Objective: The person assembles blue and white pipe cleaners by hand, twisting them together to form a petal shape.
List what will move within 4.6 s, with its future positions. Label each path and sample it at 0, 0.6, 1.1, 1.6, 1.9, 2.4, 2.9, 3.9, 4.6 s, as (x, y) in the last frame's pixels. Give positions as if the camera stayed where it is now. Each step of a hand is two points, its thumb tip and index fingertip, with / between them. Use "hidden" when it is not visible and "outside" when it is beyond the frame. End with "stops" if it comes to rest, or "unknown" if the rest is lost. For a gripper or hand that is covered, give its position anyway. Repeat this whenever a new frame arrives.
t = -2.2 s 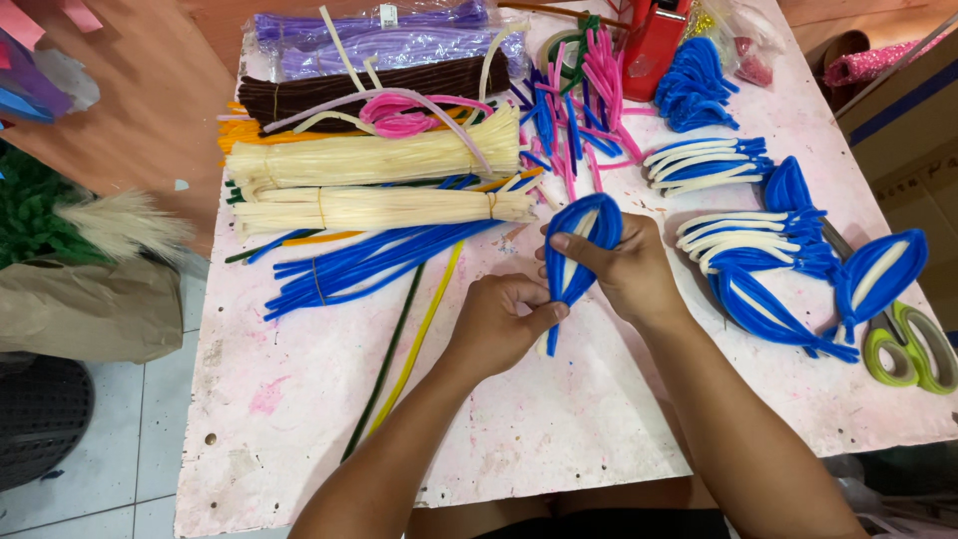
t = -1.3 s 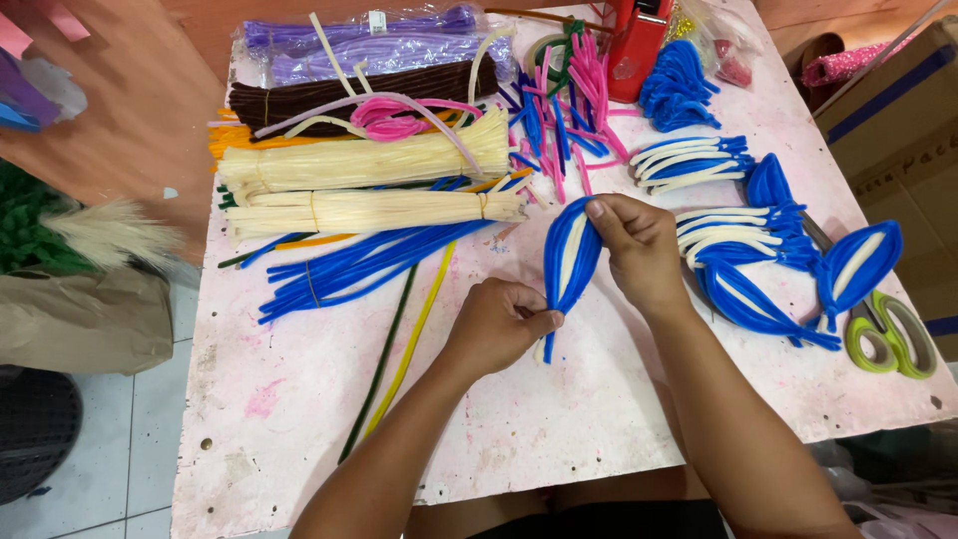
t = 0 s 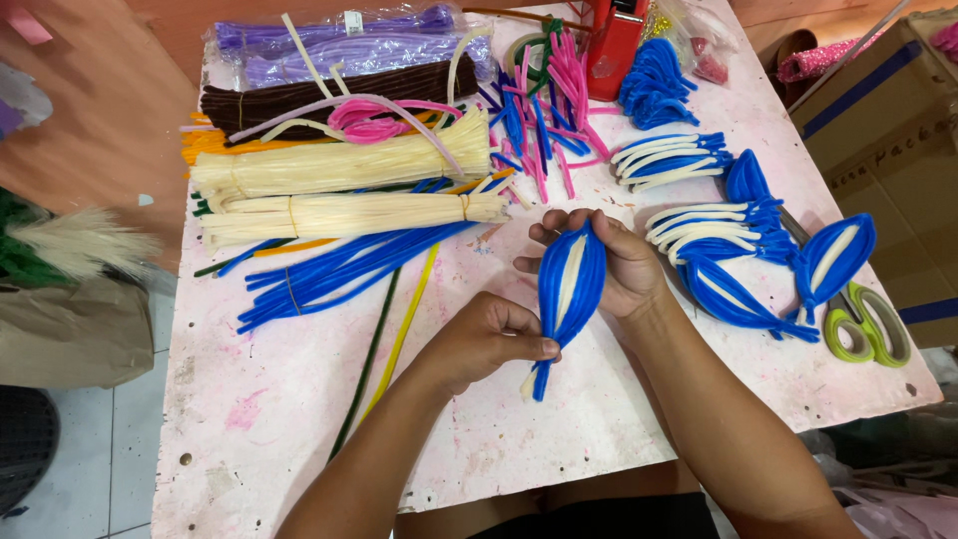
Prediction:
blue and white pipe cleaner petal: (569, 287) (570, 285) (561, 286) (527, 234) (576, 238) (732, 291) (728, 313) (728, 305) (728, 305)
blue and white pipe cleaner petal: (732, 296) (732, 296) (732, 296) (732, 296) (732, 296) (732, 296) (740, 327) hidden hidden
bundle of blue pipe cleaners: (335, 271) (335, 271) (335, 271) (335, 271) (335, 271) (335, 271) (335, 271) (353, 261) (347, 258)
left hand: (557, 350)/(558, 350) (555, 349)/(554, 347) (546, 341)/(548, 339) (527, 294)/(526, 296) (525, 292)/(526, 278) (518, 284)/(521, 282) (521, 287)/(526, 283) (388, 278)/(373, 223) (350, 271)/(353, 261)
right hand: (597, 217)/(573, 222) (604, 217)/(569, 229) (580, 213)/(566, 231) (546, 245)/(517, 248) (582, 273)/(577, 280) (767, 307)/(766, 303) (748, 331)/(748, 303) (584, 273)/(568, 252) (521, 201)/(511, 190)

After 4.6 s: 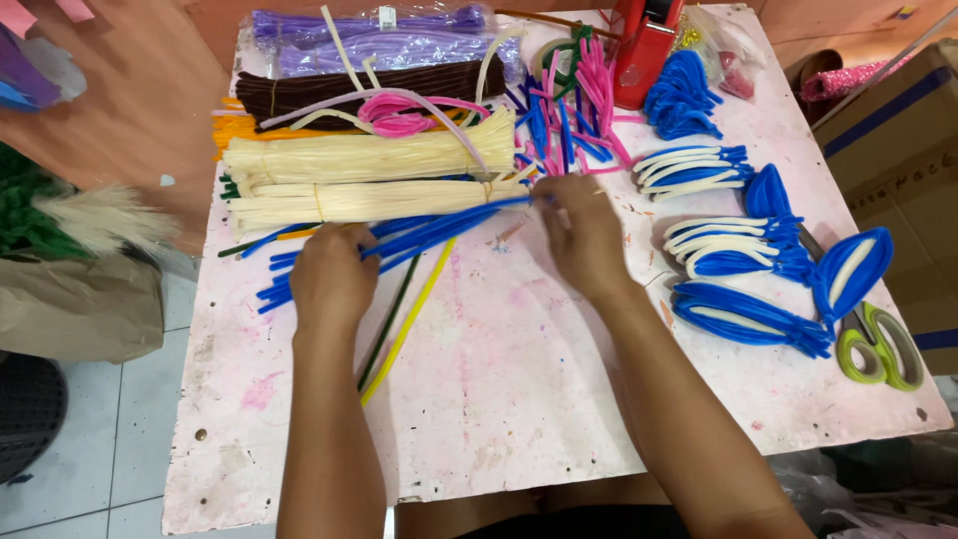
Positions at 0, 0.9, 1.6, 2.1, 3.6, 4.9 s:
blue and white pipe cleaner petal: (849, 271) (849, 271) (849, 271) (849, 271) (848, 274) (720, 315)
bundle of blue pipe cleaners: (367, 249) (388, 244) stops
blue pipe cleaner: (457, 219) (464, 123) (432, 131) (424, 237) (424, 292) (416, 287)
left hand: (369, 261)/(372, 251) (492, 249)/(491, 252) (499, 255)/(486, 259) (349, 203)/(373, 204) (387, 207)/(389, 203) (381, 207)/(381, 203)
right hand: (544, 203)/(534, 191) (510, 246)/(505, 240) (503, 253)/(494, 241) (503, 276)/(491, 253) (860, 264)/(934, 254) (711, 367)/(727, 297)

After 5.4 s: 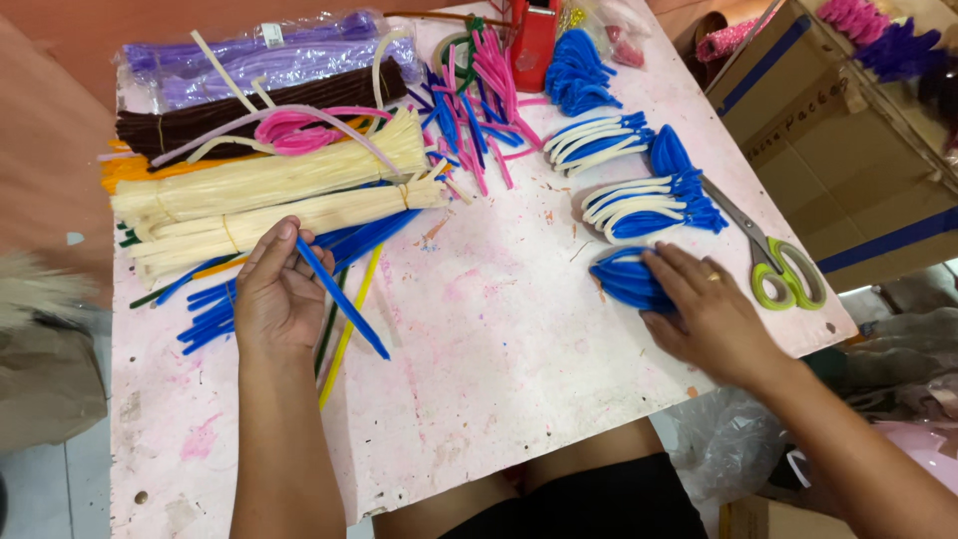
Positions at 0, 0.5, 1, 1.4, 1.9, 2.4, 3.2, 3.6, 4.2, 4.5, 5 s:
blue and white pipe cleaner petal: (636, 275) (659, 265) stops
bundle of blue pipe cleaners: (314, 260) (314, 260) (314, 260) (292, 275) (302, 268) (308, 274) (315, 262) (278, 296) stops
blue pipe cleaner: (343, 299) (346, 294) (417, 301) (468, 324) stops
blue pipe cleaner: hidden hidden hidden hidden (384, 224) (335, 197) (485, 164) (411, 156) (399, 172) (392, 176) (365, 256)
left hand: (291, 229)/(294, 221) (292, 227)/(291, 220) (368, 237)/(364, 225) (321, 290)/(318, 283) (309, 260)/(304, 254) (289, 225)/(294, 211) (332, 270)/(336, 270) (365, 244)/(371, 236) (403, 241)/(413, 242) (403, 239)/(413, 240) (289, 224)/(313, 227)
right hand: (648, 320)/(644, 253) (705, 301)/(665, 225) (423, 304)/(404, 290) (419, 242)/(404, 221) (469, 203)/(450, 194) (408, 281)/(397, 278) (590, 145)/(582, 139) (503, 181)/(498, 171) (431, 264)/(423, 261) (433, 273)/(423, 273) (440, 276)/(414, 259)

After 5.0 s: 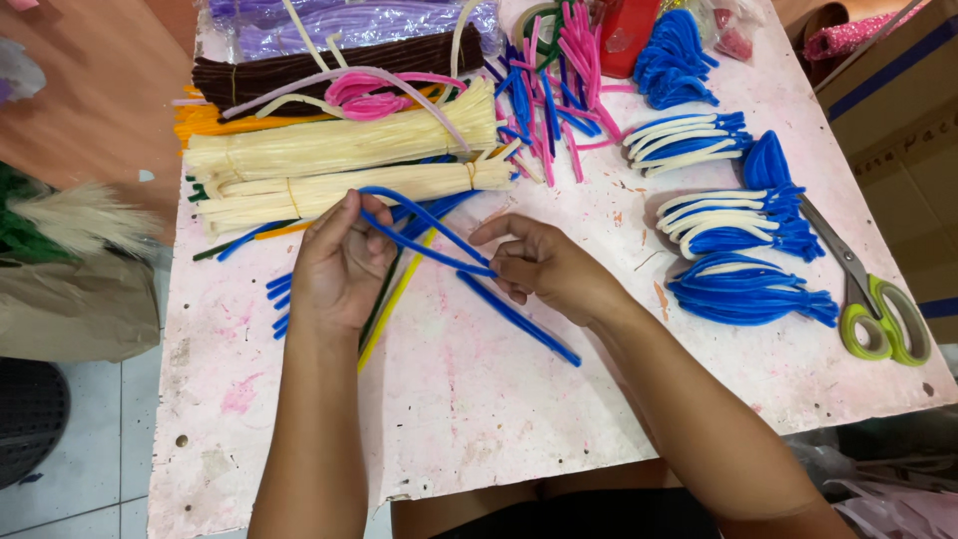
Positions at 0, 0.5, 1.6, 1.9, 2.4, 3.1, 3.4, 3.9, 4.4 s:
bundle of blue pipe cleaners: (382, 237) (382, 237) (382, 237) (379, 240) (372, 237) (357, 234) (343, 232) (319, 248) (319, 248)
blue pipe cleaner: (424, 237) (423, 239) (481, 251) (497, 274) stops
blue pipe cleaner: hidden hidden hidden hidden (430, 231) (474, 197) (536, 150) (492, 146) (404, 168)
left hand: (353, 194)/(376, 200) (361, 203)/(377, 198) (404, 216)/(399, 204) (389, 267)/(388, 241) (380, 254)/(382, 242) (357, 242)/(358, 235) (339, 240)/(337, 235) (424, 219)/(438, 190) (375, 205)/(414, 197)
right hand: (498, 268)/(473, 246) (495, 278)/(474, 251) (553, 258)/(539, 258) (540, 206)/(522, 186) (506, 222)/(495, 216) (618, 170)/(596, 152) (684, 151)/(672, 133) (573, 178)/(563, 165) (455, 299)/(438, 295)

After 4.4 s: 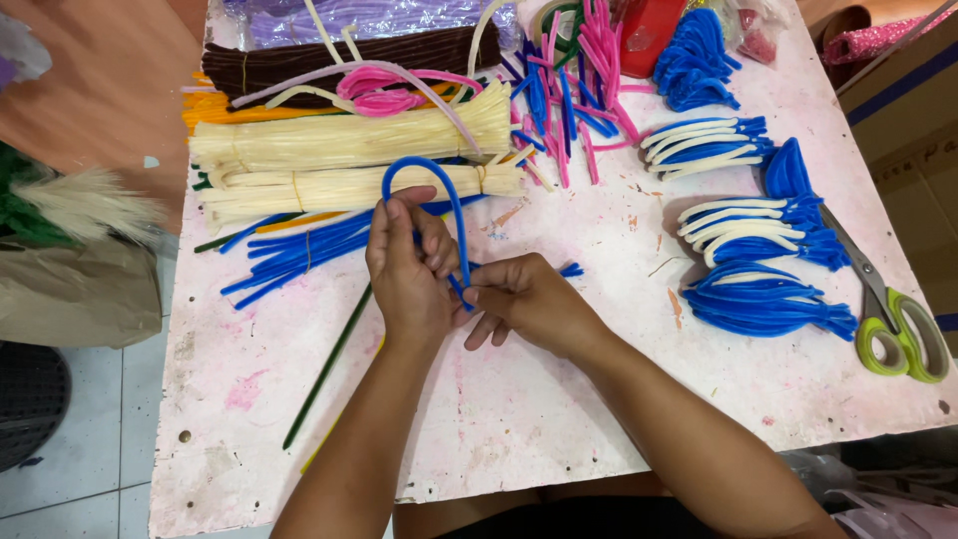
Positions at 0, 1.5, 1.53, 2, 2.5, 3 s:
bundle of blue pipe cleaners: (329, 244) (329, 244) (329, 244) (345, 229) stops
blue pipe cleaner: (419, 162) (451, 259) (452, 262) (472, 314) stops
blue pipe cleaner: hidden hidden hidden (411, 217) (425, 215) (444, 190)
left hand: (390, 200)/(430, 192) (389, 205)/(391, 189) (385, 205)/(383, 188) (344, 246)/(352, 235) (352, 241)/(353, 230) (353, 235)/(352, 226)
right hand: (468, 298)/(450, 293) (502, 312)/(507, 334) (511, 312)/(514, 332) (501, 218)/(480, 203) (496, 212)/(493, 203) (570, 141)/(548, 131)

